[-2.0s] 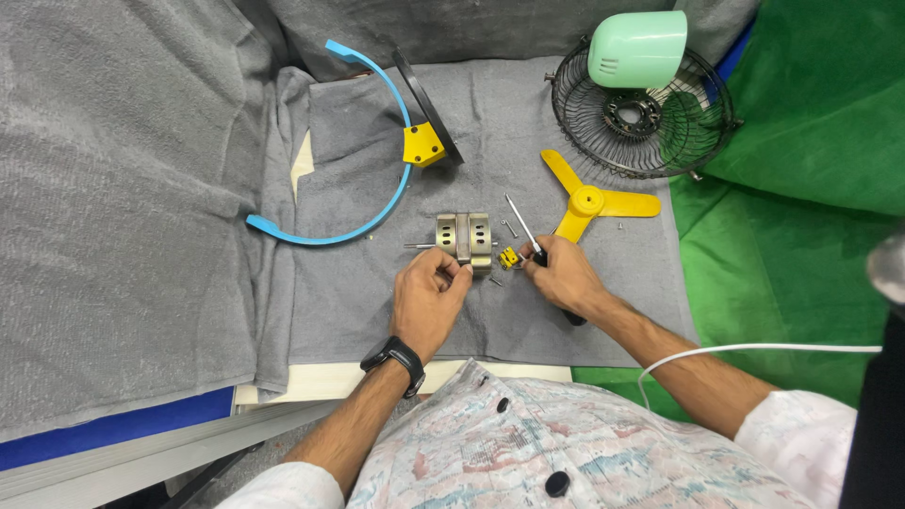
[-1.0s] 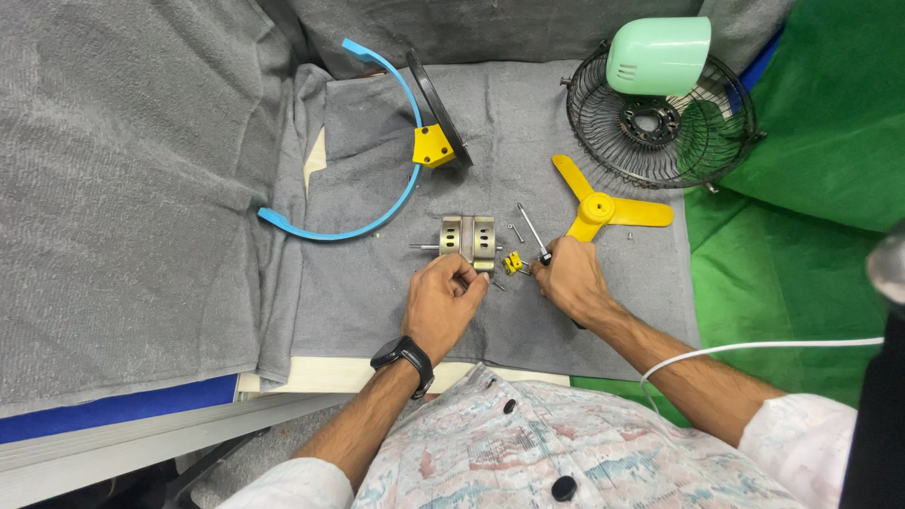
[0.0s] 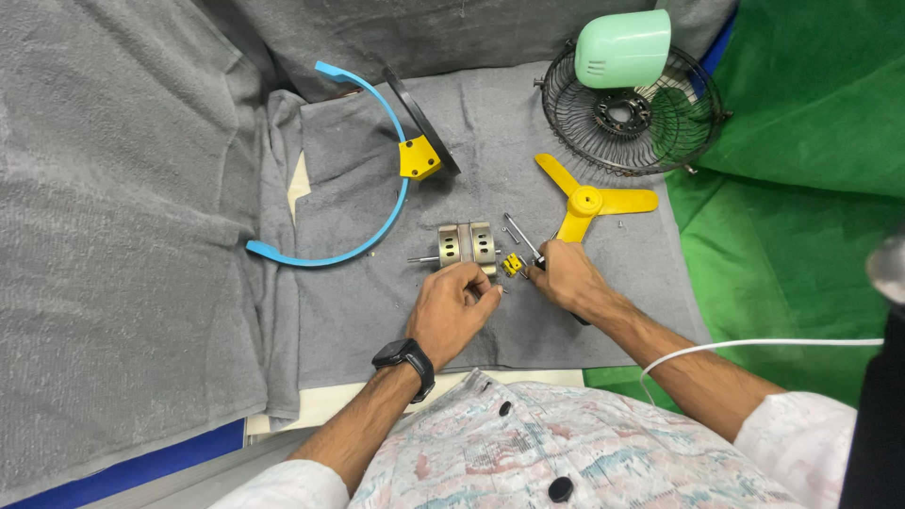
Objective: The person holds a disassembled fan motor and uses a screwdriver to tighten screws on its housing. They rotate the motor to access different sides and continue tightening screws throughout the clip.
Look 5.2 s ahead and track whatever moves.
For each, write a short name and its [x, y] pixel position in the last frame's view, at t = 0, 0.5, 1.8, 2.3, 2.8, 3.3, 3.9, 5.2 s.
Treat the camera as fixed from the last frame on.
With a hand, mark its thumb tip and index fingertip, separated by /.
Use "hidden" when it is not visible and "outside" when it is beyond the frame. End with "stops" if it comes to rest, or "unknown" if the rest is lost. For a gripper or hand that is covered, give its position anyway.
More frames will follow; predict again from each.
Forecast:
black-handled screwdriver: [540, 262] [537, 264] [535, 268] [547, 265] [541, 290] [538, 299] [543, 266] [526, 255]
left hand: [497, 292]/[483, 301] [504, 293]/[489, 297] [496, 304]/[483, 314] [502, 307]/[491, 314] [511, 300]/[504, 294] [502, 294]/[504, 288] [458, 271]/[457, 266] [469, 280]/[467, 275]
right hand: [528, 272]/[543, 272] [529, 275]/[539, 272] [530, 281]/[534, 269] [532, 272]/[543, 272] [513, 291]/[519, 299] [509, 287]/[510, 298] [519, 273]/[515, 269] [507, 262]/[503, 258]

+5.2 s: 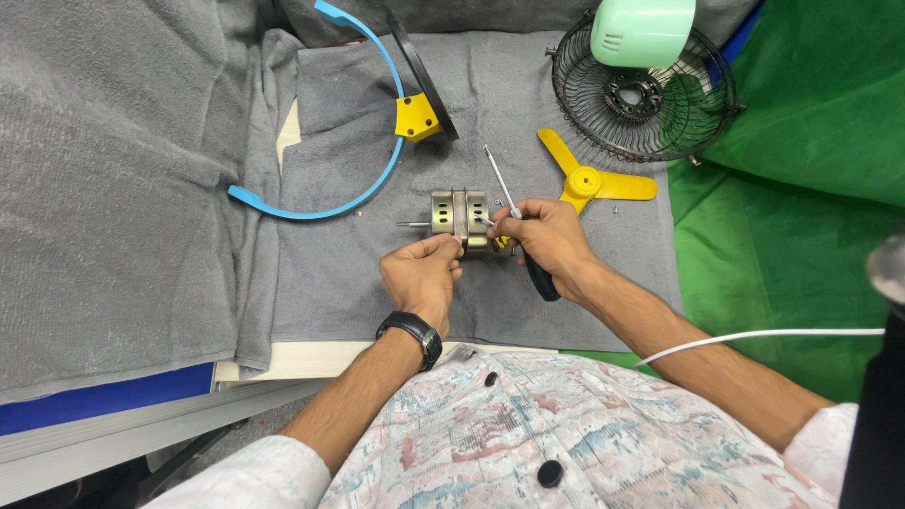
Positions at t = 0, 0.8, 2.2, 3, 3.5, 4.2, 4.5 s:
black-handled screwdriver: [518, 221] [501, 224] [554, 239] stops
long metal screw: [488, 222] [470, 235] hidden hidden hidden hidden hidden
right hand: [497, 227]/[493, 222] [485, 235]/[485, 227] [551, 258]/[541, 237] [547, 262]/[535, 236] [547, 253]/[542, 236] [545, 267]/[557, 237] [547, 268]/[557, 226]

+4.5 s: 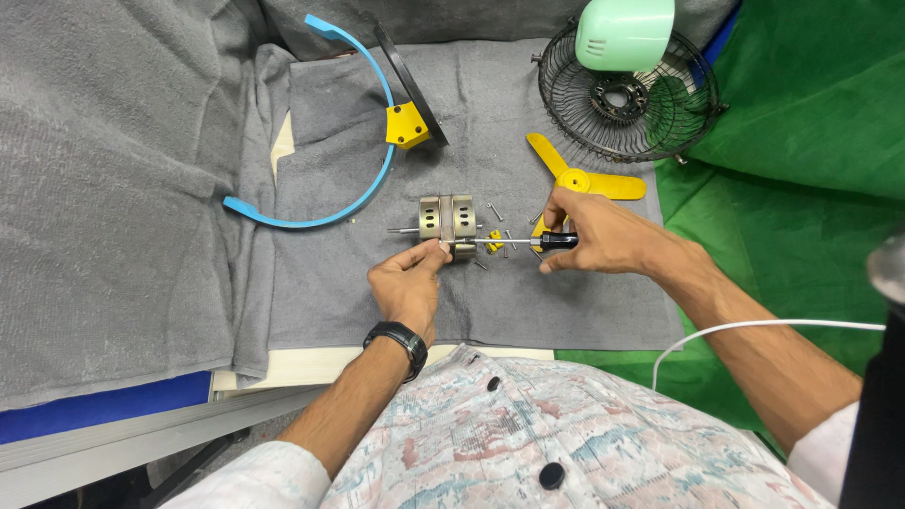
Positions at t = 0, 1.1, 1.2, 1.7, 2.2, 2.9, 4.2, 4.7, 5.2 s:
right hand: [544, 270]/[553, 229] [544, 254]/[549, 241] [540, 268]/[551, 235] [542, 261]/[553, 229] [543, 262]/[555, 233] [542, 250]/[547, 242] stops

